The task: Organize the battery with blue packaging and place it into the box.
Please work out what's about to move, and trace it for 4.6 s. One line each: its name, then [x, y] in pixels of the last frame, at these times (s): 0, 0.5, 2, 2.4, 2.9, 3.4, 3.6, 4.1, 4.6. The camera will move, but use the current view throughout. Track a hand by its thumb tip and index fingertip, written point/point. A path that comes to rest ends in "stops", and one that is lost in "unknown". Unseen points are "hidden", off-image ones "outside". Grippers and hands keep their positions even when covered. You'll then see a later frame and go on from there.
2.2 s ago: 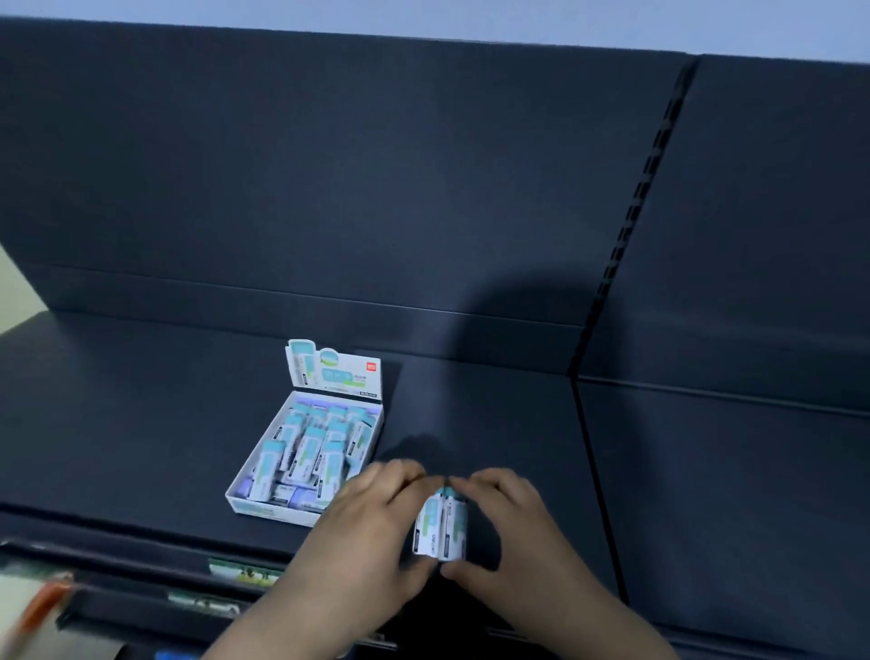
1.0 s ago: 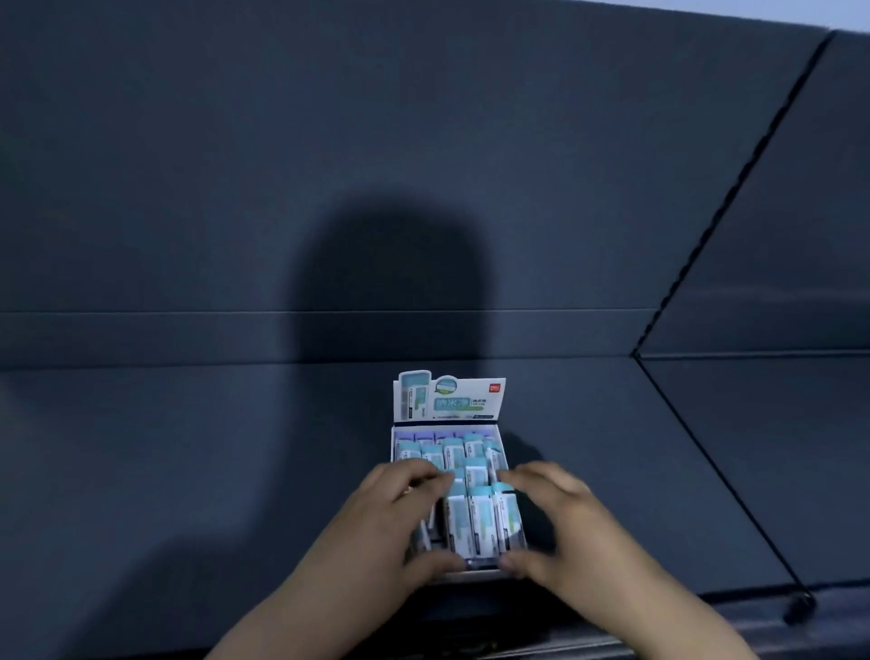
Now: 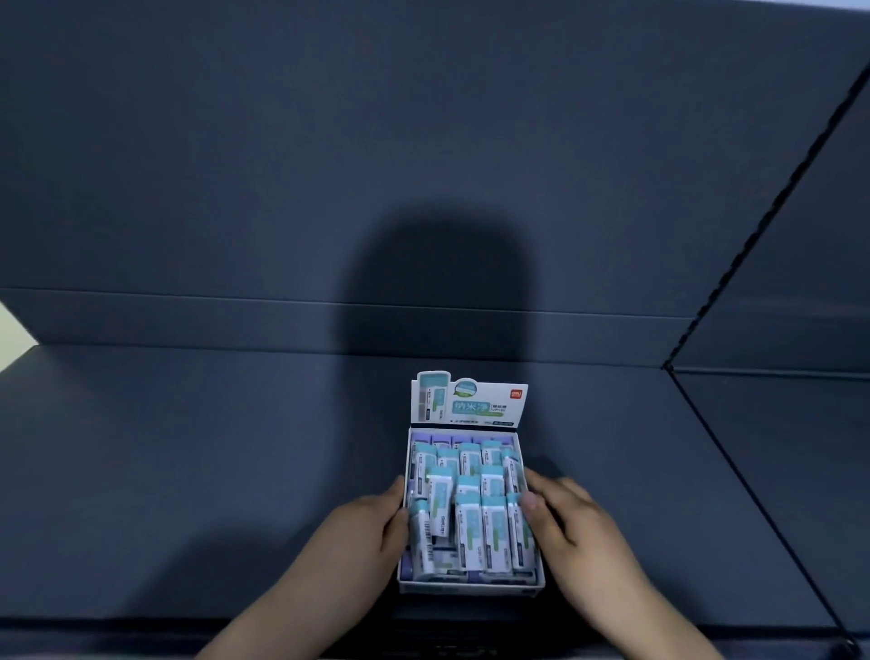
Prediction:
left hand: [406, 495]/[421, 453] [385, 477]/[440, 422] [427, 531]/[473, 485] [404, 519]/[444, 474] [392, 563]/[450, 499] [379, 558]/[444, 480] [385, 552]/[441, 484] [467, 513]/[466, 437] [443, 564]/[443, 466]
right hand: [519, 489]/[501, 459] [539, 495]/[510, 449] [520, 448]/[505, 451] [500, 445]/[473, 427] [521, 469]/[494, 446] [533, 474]/[504, 446] [538, 478]/[506, 451] [512, 518]/[492, 484] [481, 535]/[471, 485]

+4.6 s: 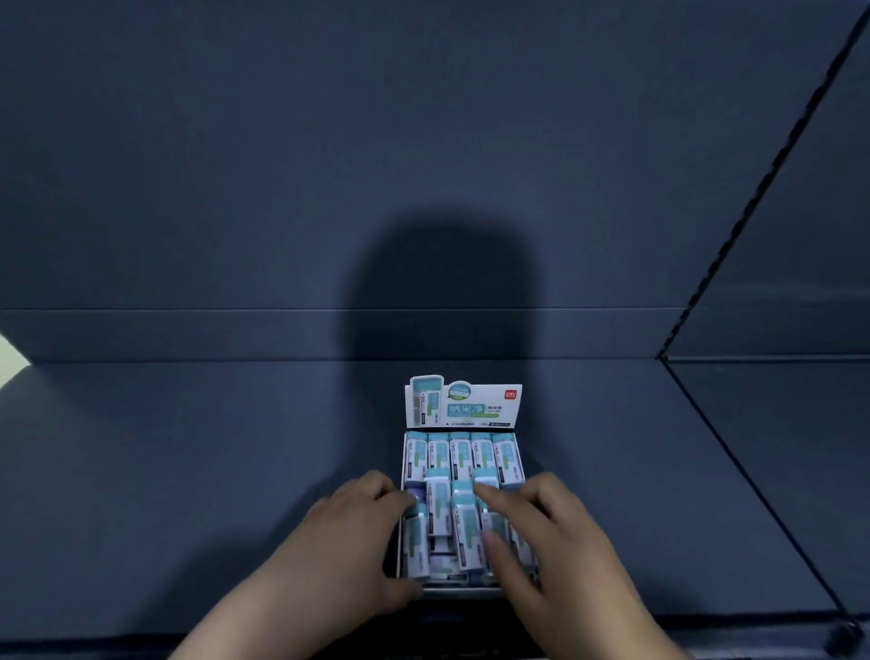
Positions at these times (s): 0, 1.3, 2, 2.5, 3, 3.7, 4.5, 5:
blue and white battery pack: [495, 536] [495, 536] [494, 528] [493, 502] [492, 512] stops
blue and white battery pack: [416, 542] hidden [417, 515] [417, 511] [420, 514] [420, 514] [424, 511] [439, 509]
blue and white battery pack: [439, 505] [441, 526] [444, 518] stops
blue and white battery pack: [485, 484] [485, 484] [488, 486] [452, 488] [452, 488] [452, 488] [452, 477] [471, 470]
left hand: [441, 567]/[438, 469] [474, 577]/[471, 485] [444, 535]/[426, 445] [445, 531]/[425, 442] [454, 539]/[428, 441] [451, 535]/[425, 464] [454, 540]/[418, 458] [424, 552]/[438, 508]
right hand: [476, 537]/[465, 487] [502, 546]/[507, 468] [497, 593]/[495, 513] [480, 550]/[480, 443] [507, 560]/[500, 472] [459, 570]/[490, 508] [441, 481]/[468, 454] [473, 483]/[482, 469]

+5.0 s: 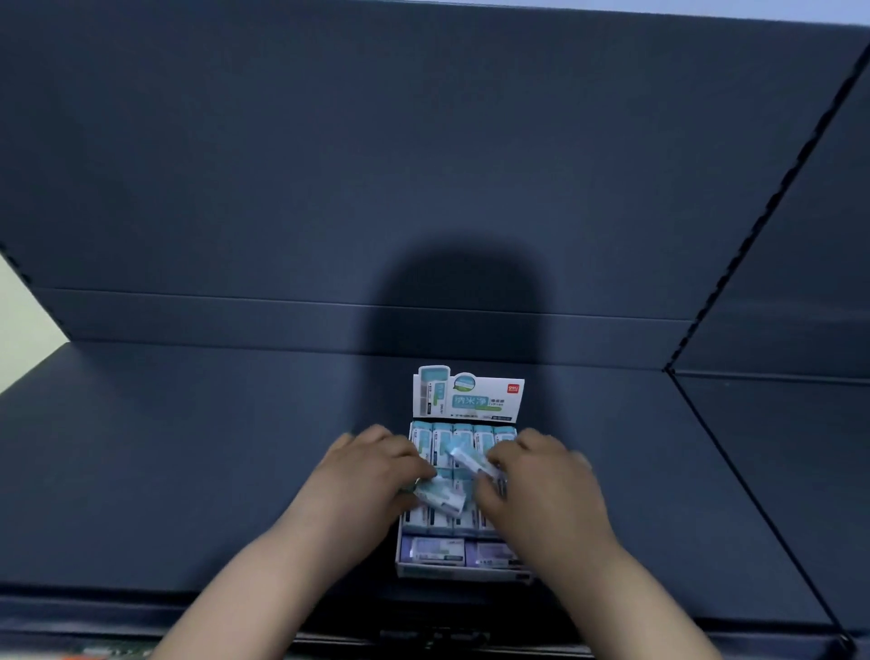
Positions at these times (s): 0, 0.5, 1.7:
blue and white battery pack: [440, 495] [442, 542] [437, 529]
blue and white battery pack: [473, 460] [514, 541] [502, 534]
left hand: [424, 534]/[439, 493] [438, 535]/[450, 505] [439, 551]/[432, 450]
right hand: [474, 471]/[483, 460] [529, 583]/[522, 547] [500, 566]/[491, 476]

